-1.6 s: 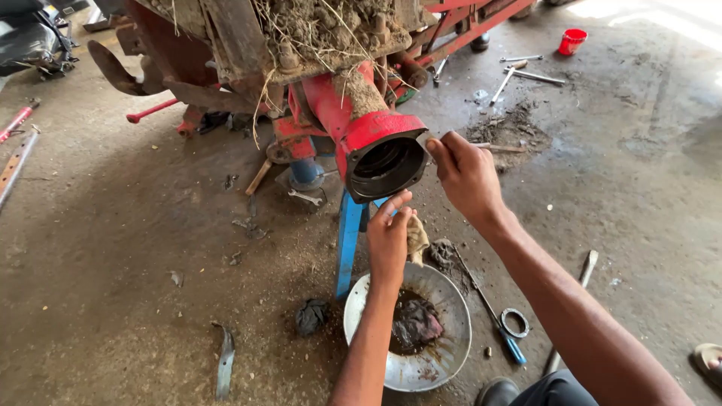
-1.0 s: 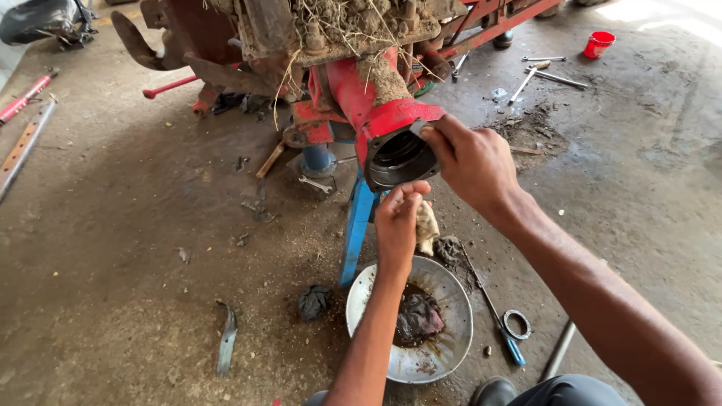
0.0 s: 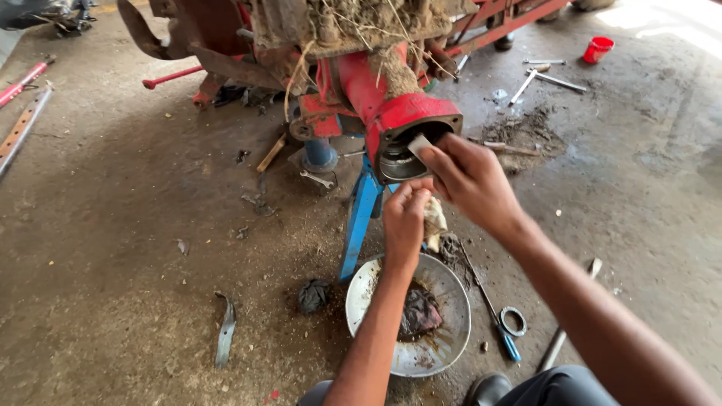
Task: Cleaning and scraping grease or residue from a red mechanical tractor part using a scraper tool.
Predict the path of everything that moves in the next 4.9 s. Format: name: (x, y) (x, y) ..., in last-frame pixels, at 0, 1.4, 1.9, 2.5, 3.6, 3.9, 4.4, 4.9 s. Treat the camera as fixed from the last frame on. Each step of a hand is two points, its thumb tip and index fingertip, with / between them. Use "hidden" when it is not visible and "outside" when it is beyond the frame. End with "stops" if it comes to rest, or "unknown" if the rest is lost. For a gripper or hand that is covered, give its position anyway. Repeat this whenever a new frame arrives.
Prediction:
flat metal scraper blade: (422, 148) (427, 209) (429, 199) (419, 199) stops
stained off-white rag: (434, 222) (413, 256) (431, 233) (427, 229) (420, 230) stops
left hand: (425, 191)/(435, 186) (413, 206)/(414, 211) (411, 194)/(412, 191) (403, 197)/(407, 198) stops
right hand: (428, 153)/(437, 172) (437, 223)/(431, 212) (447, 215)/(442, 200) (441, 215)/(433, 201) (435, 217)/(430, 203) stops

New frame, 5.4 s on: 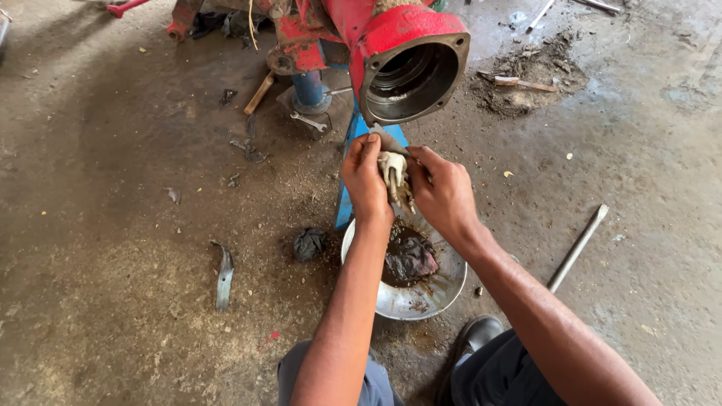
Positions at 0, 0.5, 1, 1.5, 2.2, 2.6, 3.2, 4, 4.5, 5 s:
flat metal scraper blade: (391, 142) (386, 143) (386, 143) (382, 140) (381, 139) (381, 133) stops
stained off-white rag: (395, 178) (390, 179) (390, 179) (387, 177) stops
left hand: (373, 136)/(382, 143) (368, 136)/(379, 144) (369, 136)/(379, 143) (365, 135)/(376, 143) (363, 133)/(376, 142) (364, 124)/(376, 141) (362, 119)/(368, 138) (361, 118)/(367, 135) (368, 127)/(378, 142) (366, 127)/(372, 145)
right hand: (414, 164)/(407, 149) (406, 166)/(402, 157) (406, 166)/(401, 162) (402, 167)/(396, 164) (398, 167)/(393, 163) (396, 160)/(391, 159) stops

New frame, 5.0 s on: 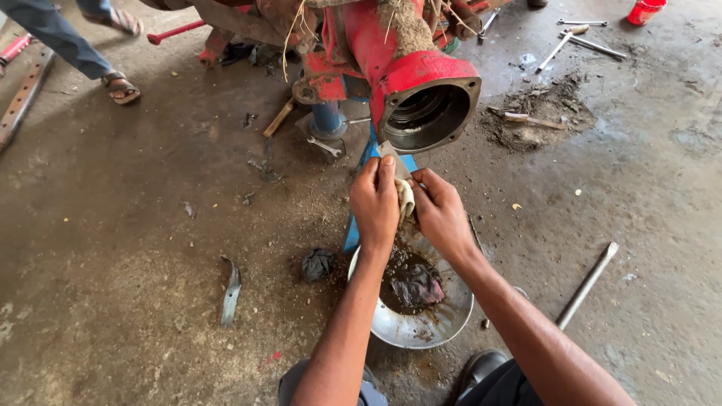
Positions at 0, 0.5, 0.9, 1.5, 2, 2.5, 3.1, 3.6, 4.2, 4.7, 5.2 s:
flat metal scraper blade: (396, 161) (399, 161) (395, 162) (400, 165) (401, 162) (395, 161) (391, 156) (392, 155) (390, 156) (386, 146) (388, 145)
left hand: (388, 157)/(391, 174) (391, 156)/(396, 175) (385, 157)/(392, 179) (389, 160)/(399, 172) (388, 158)/(401, 168) (389, 159)/(401, 177) (390, 155)/(399, 177) (390, 152)/(402, 167) (388, 153)/(401, 167) (384, 144)/(393, 155) (386, 144)/(396, 156)
right hand: (411, 184)/(405, 186) (412, 183)/(403, 187) (414, 184)/(410, 180) (413, 185)/(410, 186) (419, 189)/(416, 162) (414, 192)/(406, 163) (414, 190)/(405, 161) (414, 186)/(407, 160) (409, 185)/(404, 161) (407, 179)/(401, 154) (412, 182)/(406, 154)

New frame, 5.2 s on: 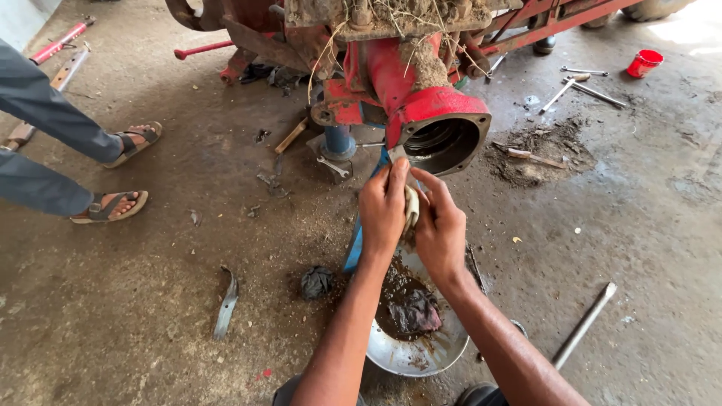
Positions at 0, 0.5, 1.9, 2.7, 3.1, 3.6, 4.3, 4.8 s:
left hand: (401, 160)/(408, 172) (402, 166)/(407, 183) (399, 162)/(406, 182) (401, 164)/(404, 186) (399, 168)/(412, 182) (403, 166)/(410, 182) (403, 160)/(408, 169) (403, 157)/(409, 170)

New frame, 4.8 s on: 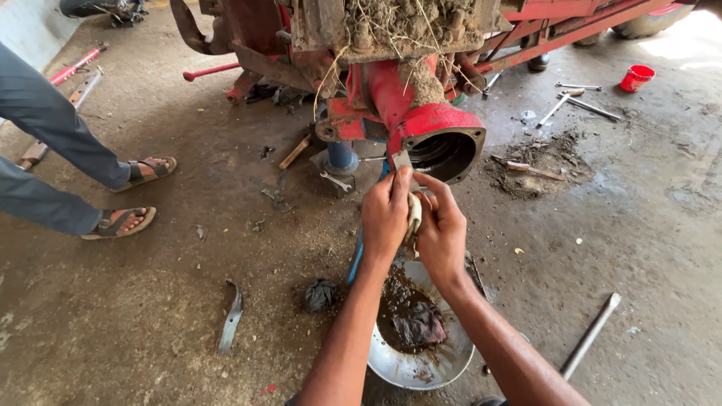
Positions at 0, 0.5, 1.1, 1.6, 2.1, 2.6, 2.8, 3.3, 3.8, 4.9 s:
flat metal scraper blade: (404, 167) (401, 169) (401, 168) (394, 213) (371, 235) (396, 239) (395, 241) (404, 216) hidden (449, 222)
stained off-white rag: (413, 215) (410, 220) (410, 218) (358, 232) (351, 215) (391, 225) (376, 222) (390, 226) (412, 272) (440, 277)
left hand: (405, 168)/(411, 181) (403, 172)/(408, 187) (403, 171)/(407, 182) (337, 185)/(354, 204) (341, 187)/(337, 189) (380, 192)/(376, 188) (368, 192)/(365, 188) (378, 193)/(377, 194) (409, 214)/(407, 225) (427, 227)/(433, 226)
right hand: (421, 202)/(418, 177) (418, 203)/(416, 182) (417, 201)/(416, 179) (403, 231)/(405, 207) (387, 251)/(377, 235) (398, 244)/(390, 234) (405, 245)/(390, 231) (417, 230)/(408, 212) (433, 250)/(418, 223) (472, 246)/(463, 238)

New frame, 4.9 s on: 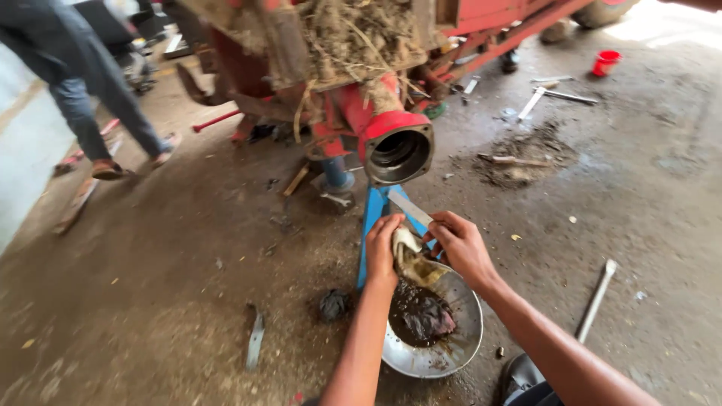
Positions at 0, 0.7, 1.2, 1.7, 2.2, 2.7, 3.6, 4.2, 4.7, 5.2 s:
flat metal scraper blade: (411, 209) (413, 173) (404, 196) (392, 210) (399, 228) (400, 219) (394, 218) (369, 225) (372, 220) (393, 205)
stained off-white rag: (414, 259) (397, 245) (398, 246) (394, 249) (393, 250) (392, 249) (390, 248) (385, 257) (384, 257) (392, 255)
left hand: (396, 217)/(401, 217) (378, 207)/(381, 205) (377, 212)/(380, 212) (373, 216)/(376, 215) (369, 227)/(373, 222) (368, 223)/(372, 219) (366, 224)/(370, 218) (362, 229)/(366, 222) (362, 222)/(366, 220) (379, 216)/(382, 211)
right hand: (432, 224)/(426, 220) (428, 197)/(425, 175) (414, 212)/(412, 191) (404, 228)/(402, 207) (418, 233)/(411, 225) (417, 225)/(412, 217) (411, 226)/(406, 218) (397, 235)/(386, 227) (396, 237)/(387, 227) (409, 228)/(403, 217)

